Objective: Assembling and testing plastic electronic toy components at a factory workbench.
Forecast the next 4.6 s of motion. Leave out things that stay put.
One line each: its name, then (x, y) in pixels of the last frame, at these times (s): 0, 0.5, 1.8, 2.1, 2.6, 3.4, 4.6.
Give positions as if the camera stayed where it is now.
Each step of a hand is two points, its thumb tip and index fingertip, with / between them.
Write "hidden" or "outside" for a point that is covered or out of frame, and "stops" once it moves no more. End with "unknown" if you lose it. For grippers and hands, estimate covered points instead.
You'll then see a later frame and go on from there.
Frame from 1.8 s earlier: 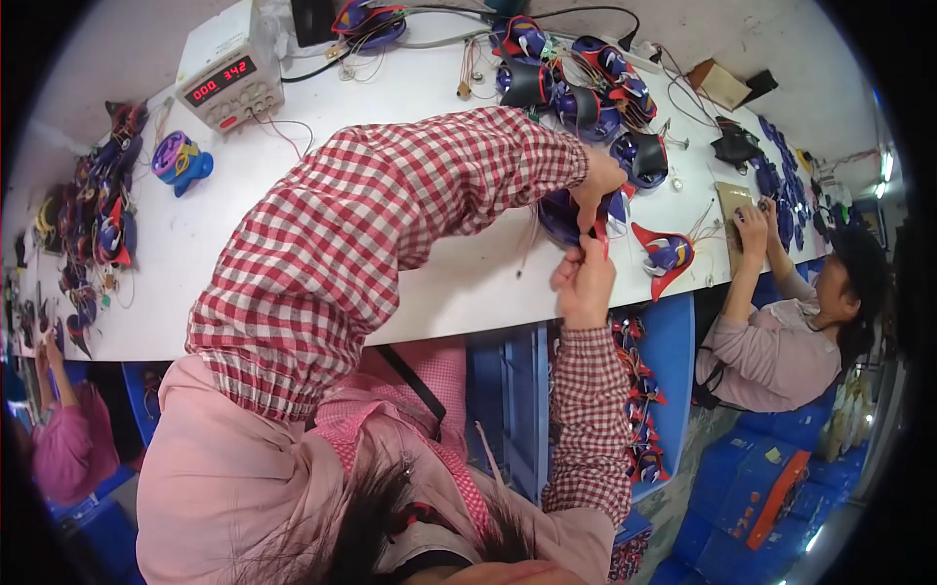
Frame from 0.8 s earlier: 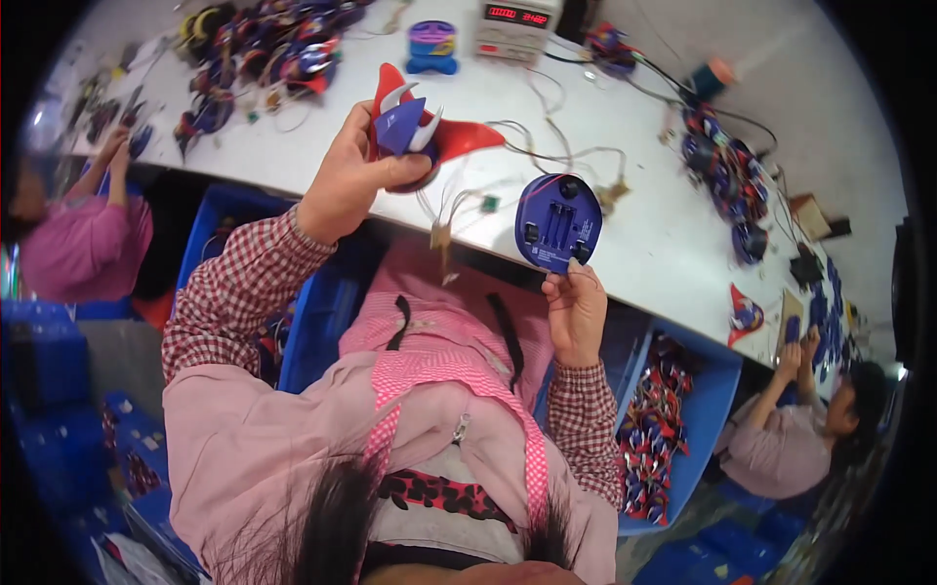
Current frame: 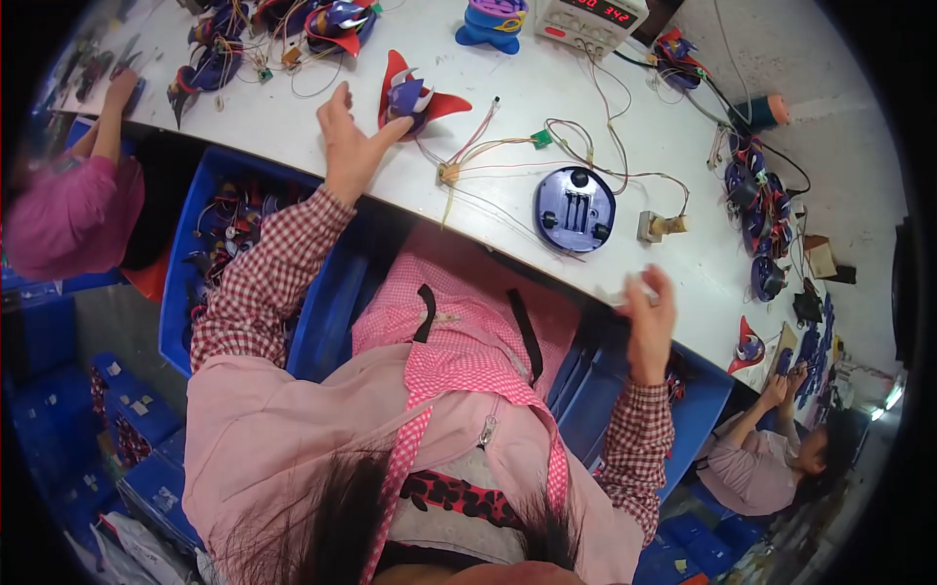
wire harness with small circuit boards: (476, 158) (476, 158) (476, 158) (538, 145) (509, 160) (467, 199) (442, 205)
wired test plug with handle: (660, 227) (653, 207) (582, 214) stops
left hand: (404, 118)/(353, 89) (553, 186)/(534, 172) (555, 179)/(547, 176) (542, 144)/(537, 131) (509, 177)/(511, 167) (450, 179)/(435, 173) (431, 252)/(417, 234)
right hand: (633, 280)/(648, 265) (666, 206)/(664, 199) (578, 211)/(589, 206) (574, 212)/(590, 205) (571, 232)/(570, 210) (517, 216)/(511, 212) (497, 217)/(494, 211)

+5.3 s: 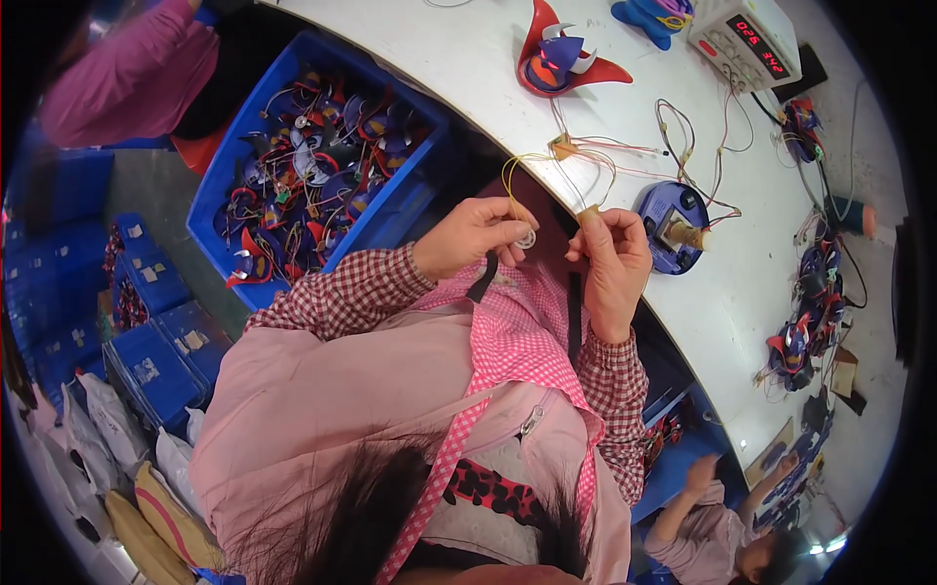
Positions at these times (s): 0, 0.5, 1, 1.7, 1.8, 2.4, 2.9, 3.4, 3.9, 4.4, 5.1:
purple toy head with red collar: (558, 60) (558, 60) (558, 60) (558, 60) (558, 60) (558, 60) (558, 60) (558, 60) (558, 60) (558, 60) (647, 129)
wire harness with small circuit boards: (571, 173) (569, 176) (570, 176) (574, 174) (573, 173) (572, 169) (579, 170) (592, 161) (592, 161) (592, 161) (616, 257)
wired test plug with handle: (682, 233) (682, 233) (682, 233) (682, 233) (682, 233) (682, 233) (682, 233) (682, 233) (682, 256) (738, 265) (738, 265)
left hand: (524, 226)/(532, 228) (541, 218)/(548, 221) (552, 219)/(558, 223) (560, 232)/(556, 237) (560, 232)/(555, 237) (566, 218)/(563, 226) (582, 215)/(577, 225) (621, 282)/(638, 208) (654, 269)/(684, 184) (555, 104)/(509, 23) (642, 175)/(645, 122)
right hand: (592, 218)/(598, 216) (570, 233)/(584, 222) (570, 240)/(585, 232) (568, 244)/(577, 239) (567, 245)/(575, 240) (579, 239)/(587, 233) (589, 234)/(598, 228) (680, 251)/(706, 239) (693, 250)/(704, 246) (738, 254)/(755, 248) (682, 207)/(688, 208)

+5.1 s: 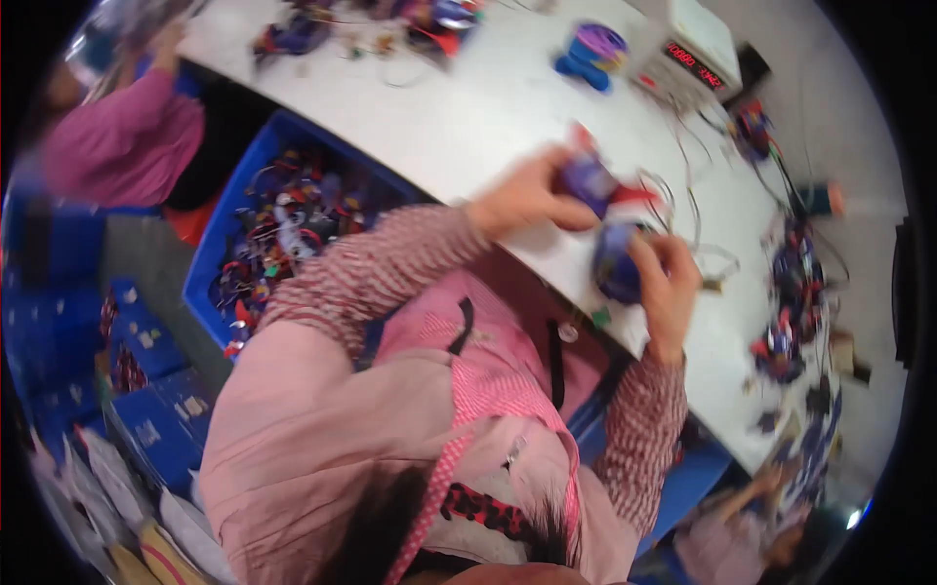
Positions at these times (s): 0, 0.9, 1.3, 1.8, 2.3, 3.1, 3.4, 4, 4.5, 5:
purple toy head with red collar: (590, 181) (573, 215) (262, 159) (275, 149) hidden hidden hidden hidden hidden hidden
round purple battery base: (624, 262) (571, 274) hidden hidden hidden hidden hidden hidden hidden hidden
wire harness with small circuit boards: (574, 304) (515, 320) (329, 182) hidden hidden hidden hidden hidden hidden hidden
wired test plug with handle: (709, 284) (709, 284) (709, 284) (709, 284) (709, 284) (709, 284) (709, 284) (709, 284) (705, 286) (665, 300)
purple toy head with red collar: (776, 348) (776, 348) (776, 348) (776, 348) (776, 348) (744, 394) (710, 423) (545, 129) stops
round purple battery base: hidden hidden hidden (796, 369) (786, 357) (761, 380) (752, 404) (637, 292) stops
wire harness with small circuit boards: hidden hidden hidden (751, 385) (751, 385) (733, 423) (743, 479) (538, 235) (548, 241) (548, 241)
left hand: (591, 224)/(592, 172) (569, 267)/(575, 179) (279, 172)/(274, 146) (273, 158)/(269, 158) (627, 244)/(657, 218) (723, 384)/(756, 376) (670, 409)/(735, 396) (509, 141)/(566, 122) (595, 214)/(617, 176) (622, 257)/(623, 239)
right hand: (636, 246)/(643, 245) (626, 233)/(634, 205) (429, 306)/(427, 268) (655, 351)/(665, 341) (797, 342)/(800, 337) (769, 374)/(768, 371) (769, 403)/(767, 396) (671, 287)/(667, 282) (706, 283)/(718, 281) (659, 298)/(672, 291)

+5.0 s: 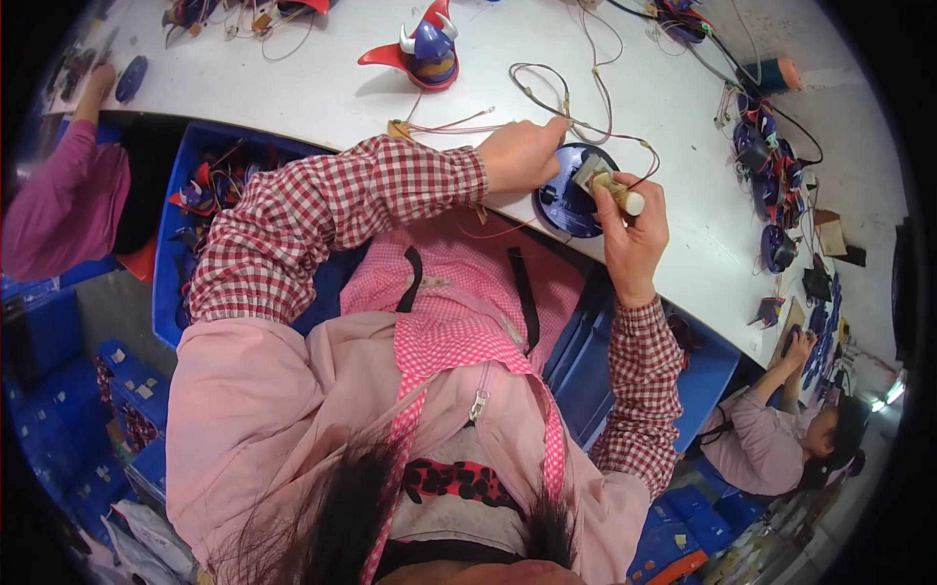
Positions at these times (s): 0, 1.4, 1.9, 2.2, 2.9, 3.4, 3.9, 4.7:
wire harness with small circuit boards: (432, 132) (432, 132) (424, 154) (431, 148) (434, 138) (435, 138) (428, 144) (429, 151)
left hand: (554, 158)/(551, 140) (439, 118)/(446, 88) (397, 142)/(408, 110) (408, 128)/(414, 104) (416, 222)/(406, 180) (397, 200)/(385, 181) (441, 224)/(451, 218) (461, 185)/(469, 200)
right hand: (605, 190)/(617, 178) (576, 215)/(596, 198) (490, 214)/(495, 209) (494, 200)/(505, 201) (505, 186)/(512, 186) (500, 188)/(512, 181) (496, 199)/(503, 191) (488, 226)/(491, 201)

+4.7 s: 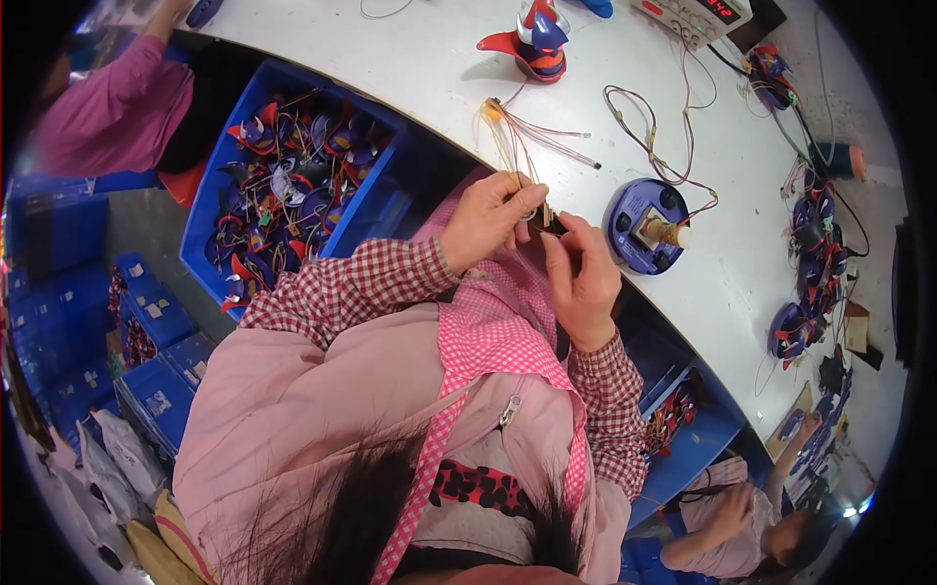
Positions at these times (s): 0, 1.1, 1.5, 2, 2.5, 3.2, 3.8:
wired test plug with handle: (660, 231) (660, 231) (660, 231) (660, 231) (660, 231) (714, 236) (719, 237)
wire harness with small circuit boards: (520, 146) (502, 123) (504, 123) (502, 119) (514, 132) stops
left hand: (539, 188)/(542, 205) (532, 176)/(524, 194) (540, 169)/(529, 190) (544, 163)/(534, 182) (521, 226)/(511, 188) (642, 263)/(666, 179) (556, 94)/(529, 33)
right hand: (556, 236)/(567, 213) (539, 208)/(551, 199) (550, 204)/(557, 194) (551, 198)/(558, 189) (627, 262)/(654, 248) (722, 229)/(722, 230) (550, 174)/(577, 140)

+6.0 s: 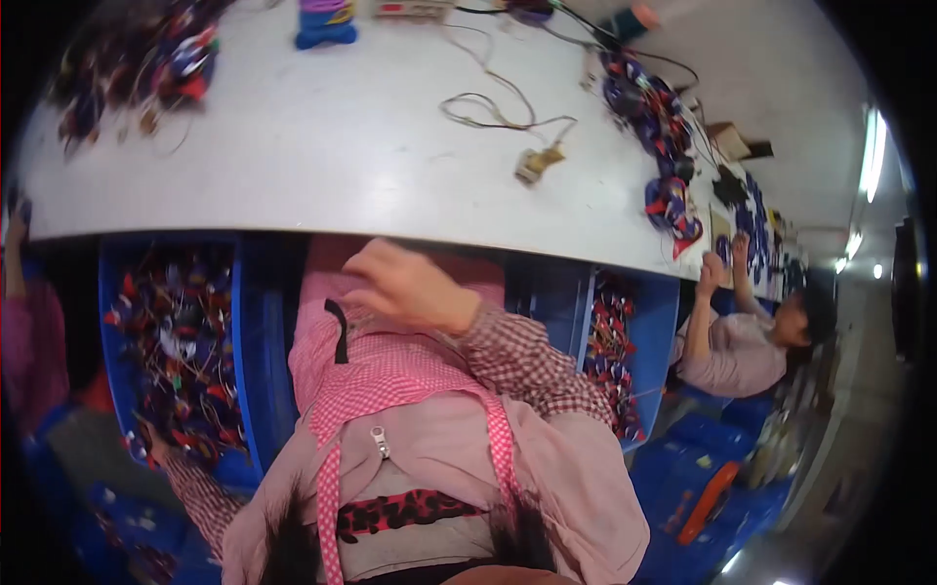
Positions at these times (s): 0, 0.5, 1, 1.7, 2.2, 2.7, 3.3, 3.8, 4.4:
wired test plug with handle: (537, 164) (537, 164) (537, 164) (537, 164) (537, 164) (537, 164) (537, 164) (546, 146) (474, 159)
purple toy head with red collar: (668, 200) (668, 200) (648, 207) (752, 173) (659, 178) (334, 103) (320, 86) stops
round purple battery base: hidden (646, 188) (645, 218) (627, 253) (627, 309) (499, 193) (458, 154) (456, 159) (460, 162)
wire harness with small circuit boards: hidden hidden hidden (678, 200) (627, 299) (355, 215) (395, 208) stops
left hand: (153, 409)/(139, 400) (377, 179)/(383, 156) (645, 195)/(673, 203) (754, 196)/(740, 169) (639, 198)/(634, 123) (340, 130)/(312, 91) (301, 122)/(279, 96) (440, 130)/(421, 119) (440, 127)/(433, 123)
right hand: (365, 289)/(364, 259) (653, 220)/(658, 216) (632, 226)/(637, 224) (649, 260)/(651, 257) (650, 290)/(648, 266) (517, 222)/(505, 210) (485, 208)/(468, 207) (540, 140)/(542, 136) (467, 163)/(477, 152)

